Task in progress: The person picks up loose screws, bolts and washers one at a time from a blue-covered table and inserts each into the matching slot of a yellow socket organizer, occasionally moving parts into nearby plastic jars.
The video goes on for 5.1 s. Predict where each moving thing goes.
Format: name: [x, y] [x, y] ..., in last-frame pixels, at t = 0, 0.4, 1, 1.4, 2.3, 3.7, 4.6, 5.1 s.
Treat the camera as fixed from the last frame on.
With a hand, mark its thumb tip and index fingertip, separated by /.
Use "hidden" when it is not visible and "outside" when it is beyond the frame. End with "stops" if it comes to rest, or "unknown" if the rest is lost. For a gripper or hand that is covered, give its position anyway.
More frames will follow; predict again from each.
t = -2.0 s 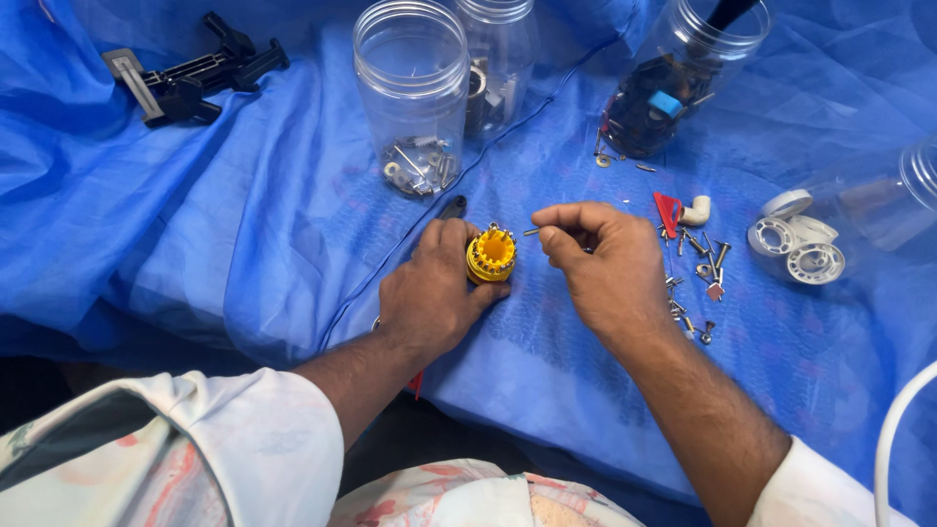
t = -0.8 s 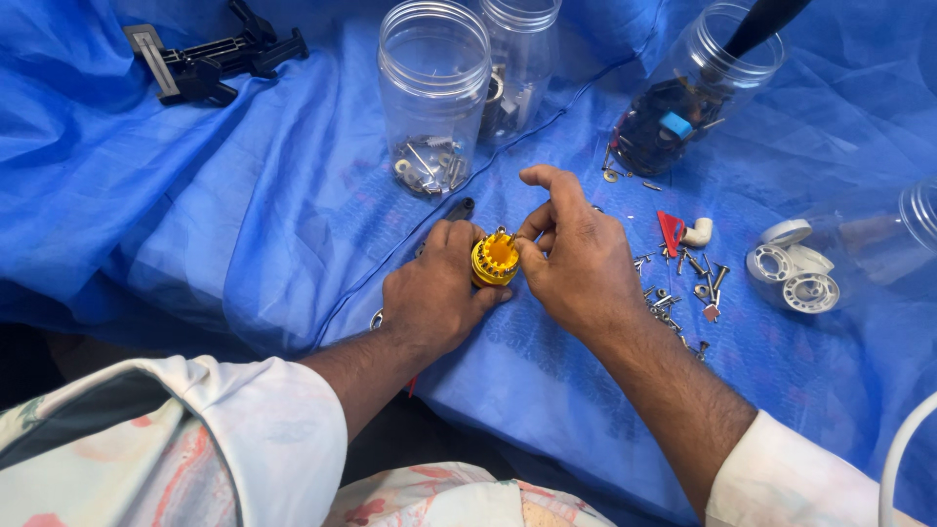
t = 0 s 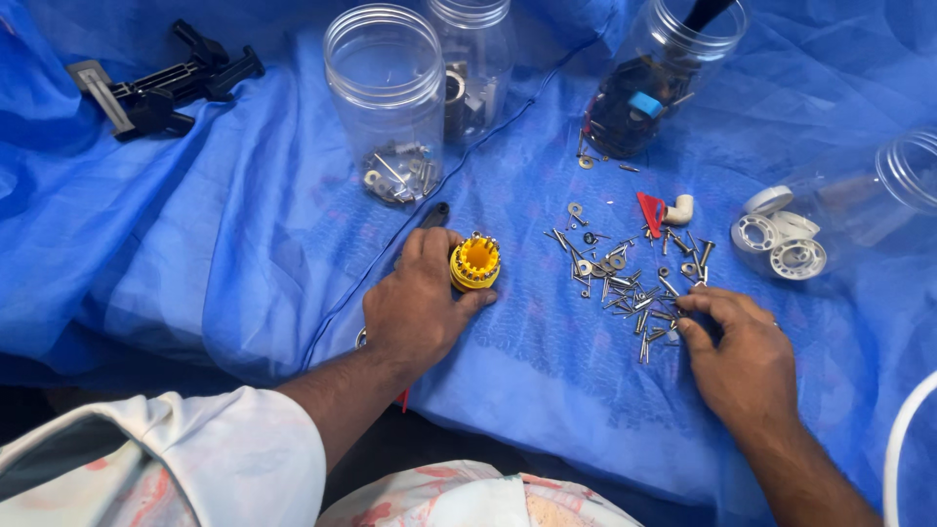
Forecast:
small metal screwdriver bit: hidden hidden hidden [633, 273] [487, 226] [485, 228] [488, 242] hidden
right hand: [682, 323]/[685, 304] [673, 290]/[681, 280] [637, 292]/[633, 280] [649, 255]/[636, 239] [488, 226]/[485, 207] [490, 214]/[492, 199] [497, 228]/[505, 218] [504, 245]/[515, 222]

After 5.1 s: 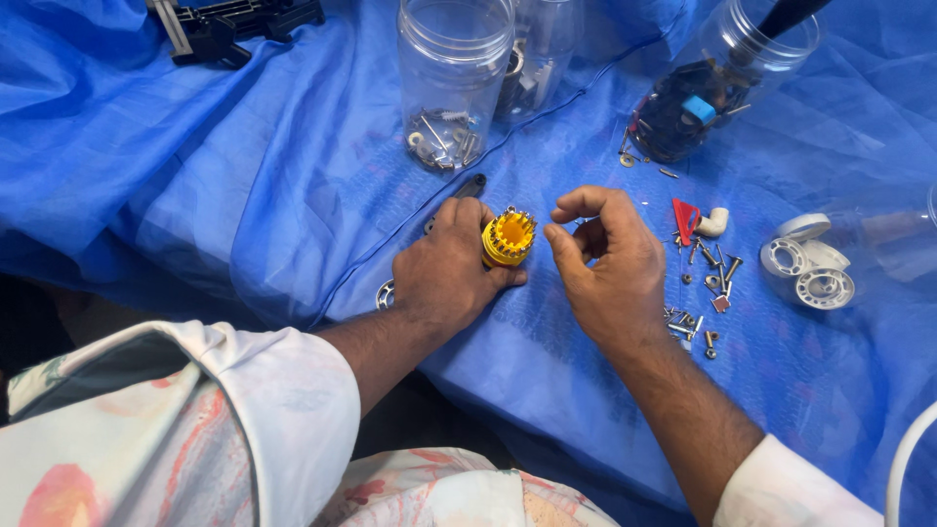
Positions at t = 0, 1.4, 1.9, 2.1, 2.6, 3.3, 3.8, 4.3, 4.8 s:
yellow round bit organizer: [508, 239] [521, 247] [522, 255] [521, 258] [522, 256] [523, 248] stops
small metal screwdriver bit: hidden [628, 273] [567, 247] [553, 246] [544, 240] [544, 227] hidden hidden hidden
left hand: [527, 281]/[483, 224] [514, 291]/[500, 230] [512, 300]/[516, 233] [507, 298]/[509, 234] [509, 297]/[506, 234] [513, 291]/[499, 239] [512, 285]/[496, 229] [515, 285]/[496, 236] [511, 288]/[502, 210]
right hand: [551, 228]/[566, 206] [638, 287]/[641, 279] [581, 240]/[580, 225] [564, 241]/[566, 232] [553, 245]/[563, 229] [550, 224]/[560, 222] [654, 305]/[655, 290] [648, 259]/[644, 240] [640, 272]/[640, 261]

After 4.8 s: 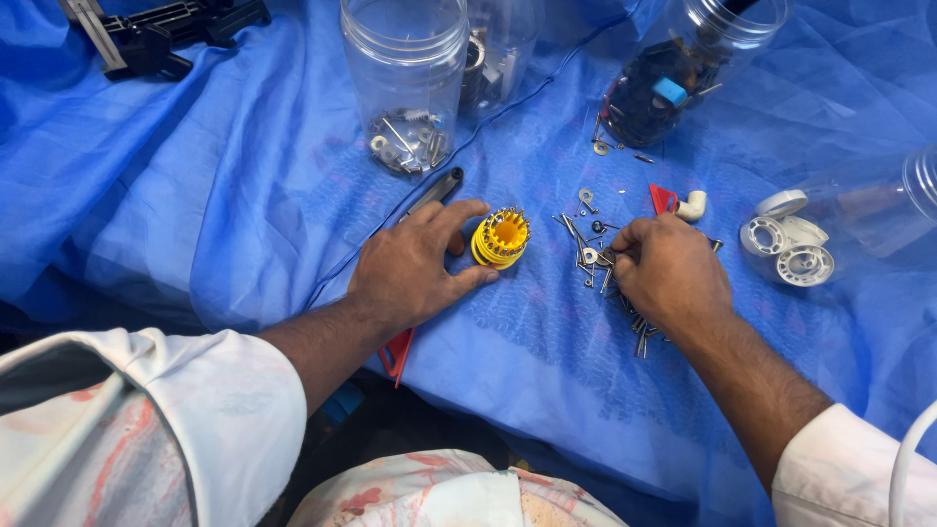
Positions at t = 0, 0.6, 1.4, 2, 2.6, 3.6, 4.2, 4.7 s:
small metal screwdriver bit: hidden [637, 265] [560, 230] [524, 236] hidden hidden hidden hidden
left hand: [494, 286]/[479, 208] [496, 282]/[473, 228] [499, 291]/[473, 237] [498, 295]/[468, 244] [497, 296]/[463, 250] [499, 284]/[475, 226] stops
right hand: [621, 261]/[620, 249] [648, 270]/[654, 258] [572, 224]/[571, 226] [535, 233]/[538, 229] [549, 251]/[556, 237] [646, 323]/[661, 306] [621, 310]/[652, 299] [632, 301]/[639, 292]

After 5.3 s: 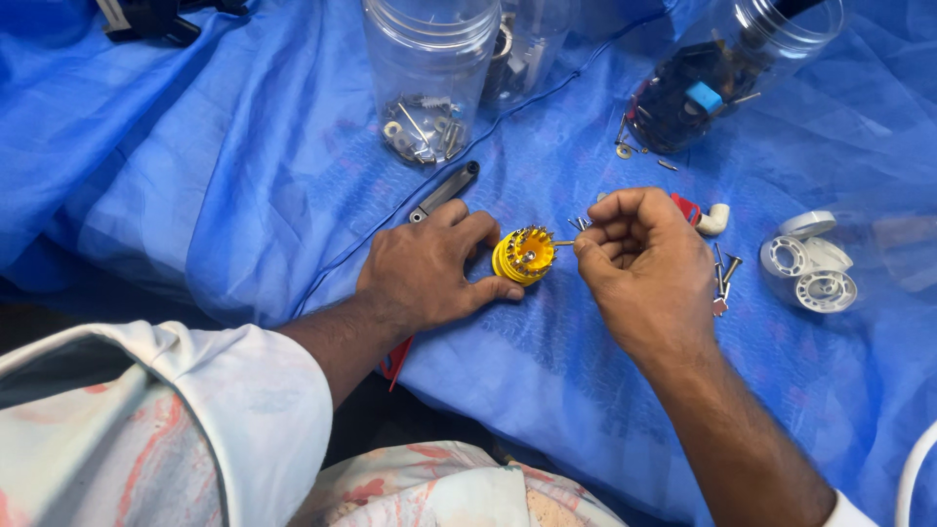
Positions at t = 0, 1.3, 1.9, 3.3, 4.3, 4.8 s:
silver metal socket shaft: [564, 243] [543, 257] stops
small metal screwdriver bit: hidden hidden hidden hidden [577, 249] [559, 241]
left hand: [522, 304]/[489, 241] [516, 299]/[512, 238] [515, 291]/[501, 238] [516, 284]/[493, 239] [511, 287]/[491, 241] [512, 289]/[506, 228]
right hand: [581, 239]/[596, 214] [668, 339]/[685, 307] [705, 337]/[710, 310] [636, 342]/[642, 334] [583, 254]/[583, 243] [567, 236]/[593, 189]

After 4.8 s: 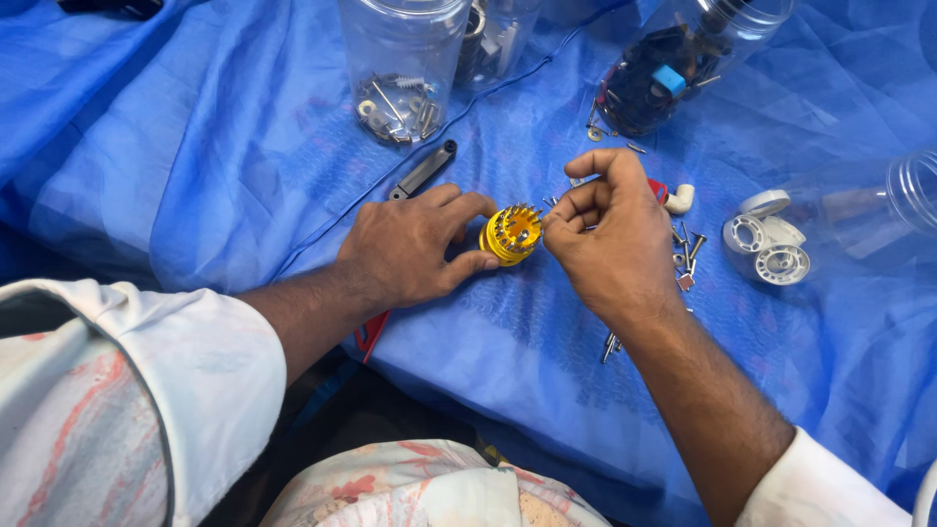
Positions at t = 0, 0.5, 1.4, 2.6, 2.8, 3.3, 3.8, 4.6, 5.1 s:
right hand: [549, 218]/[575, 171] [551, 224]/[562, 154] [546, 220]/[560, 171] [546, 215]/[558, 214] stops

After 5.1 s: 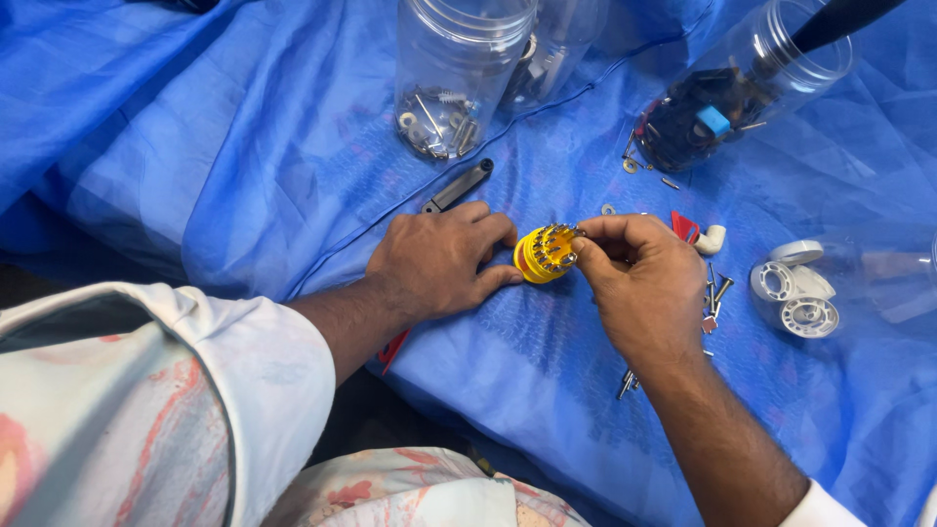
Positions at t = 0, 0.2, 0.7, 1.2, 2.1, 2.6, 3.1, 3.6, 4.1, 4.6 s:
yellow round bit organizer: [546, 253] [547, 255] [550, 254] [552, 253] [558, 251] [560, 249] stops
right hand: [579, 243]/[585, 235] [618, 266]/[622, 248] [635, 342]/[657, 314] [602, 279]/[616, 246] [626, 366]/[664, 333] [621, 337]/[640, 294] [630, 322]/[631, 312] [640, 315]/[631, 300] [645, 307]/[650, 301] [675, 285]/[667, 295]

